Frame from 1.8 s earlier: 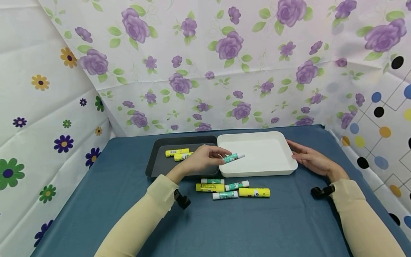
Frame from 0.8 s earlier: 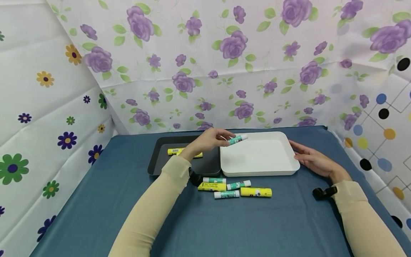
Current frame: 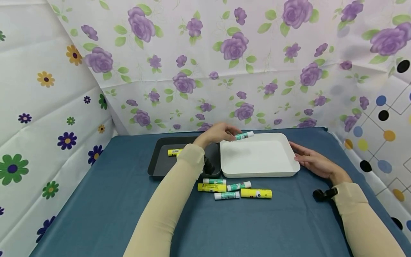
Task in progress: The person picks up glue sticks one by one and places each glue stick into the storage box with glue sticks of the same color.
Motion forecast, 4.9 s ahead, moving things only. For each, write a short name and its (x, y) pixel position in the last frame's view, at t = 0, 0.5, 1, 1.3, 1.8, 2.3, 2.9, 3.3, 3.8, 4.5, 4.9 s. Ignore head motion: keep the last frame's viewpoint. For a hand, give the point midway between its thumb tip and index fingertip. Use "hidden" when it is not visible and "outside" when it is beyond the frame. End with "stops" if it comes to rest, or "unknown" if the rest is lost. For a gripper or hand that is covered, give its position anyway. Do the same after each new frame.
green and white glue stick: (243, 136) (247, 136) (248, 141) (248, 142) (246, 145) (246, 145) (245, 143) stops
left hand: (235, 136) (239, 136) (241, 139) (241, 140) (240, 143) (240, 145) (239, 142) (239, 138) (237, 137) (226, 150) (219, 161)

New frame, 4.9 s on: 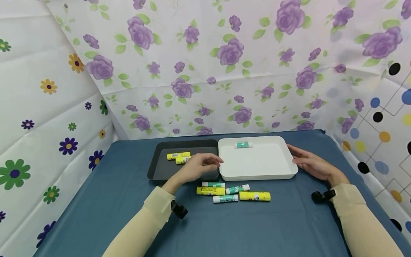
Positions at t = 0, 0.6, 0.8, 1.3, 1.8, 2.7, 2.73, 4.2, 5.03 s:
left hand: (217, 164) (217, 181) (218, 185) (219, 191) (218, 195) (220, 199) (220, 199) (221, 199) (223, 191)

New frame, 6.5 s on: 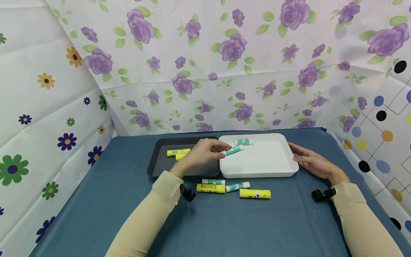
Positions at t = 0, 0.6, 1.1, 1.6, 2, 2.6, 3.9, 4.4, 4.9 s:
green and white glue stick: (232, 151) (234, 141) (239, 139) (243, 139) (247, 142) (249, 144) stops
left hand: (225, 151) (227, 142) (233, 139) (236, 139) (240, 141) (241, 144) (241, 145) (241, 140) (233, 153)

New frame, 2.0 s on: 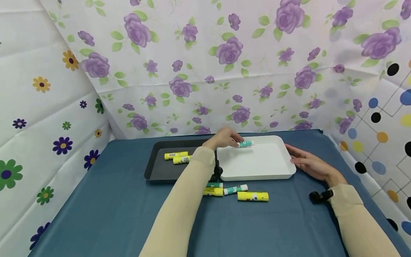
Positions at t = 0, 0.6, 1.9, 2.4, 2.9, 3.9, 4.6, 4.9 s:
left hand: (238, 143) (239, 146) (239, 147) (238, 142) (231, 155) (207, 181) (200, 187) (200, 189)

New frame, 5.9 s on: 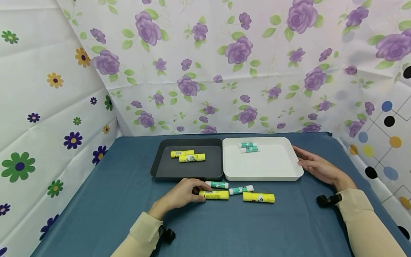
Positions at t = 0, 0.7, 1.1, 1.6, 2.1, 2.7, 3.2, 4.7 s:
yellow glue stick: (214, 195) (213, 191) (207, 177) (198, 154) (194, 146) (192, 142) (192, 146) (193, 148)
left hand: (207, 194) (206, 189) (199, 176) (190, 154) (187, 145) (185, 141) (186, 144) (186, 145)

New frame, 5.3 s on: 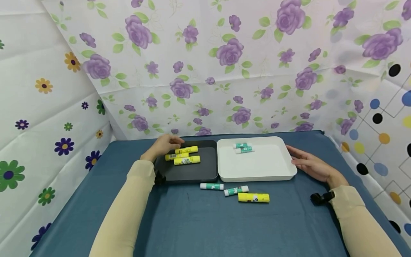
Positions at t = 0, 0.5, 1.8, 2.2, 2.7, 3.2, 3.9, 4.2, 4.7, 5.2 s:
green and white glue stick: (212, 186) (212, 186) (212, 186) (212, 186) (212, 186) (212, 190) (211, 196) stops
left hand: (181, 144) (181, 145) (199, 171) (203, 180) (205, 185) (204, 187) (206, 193) stops

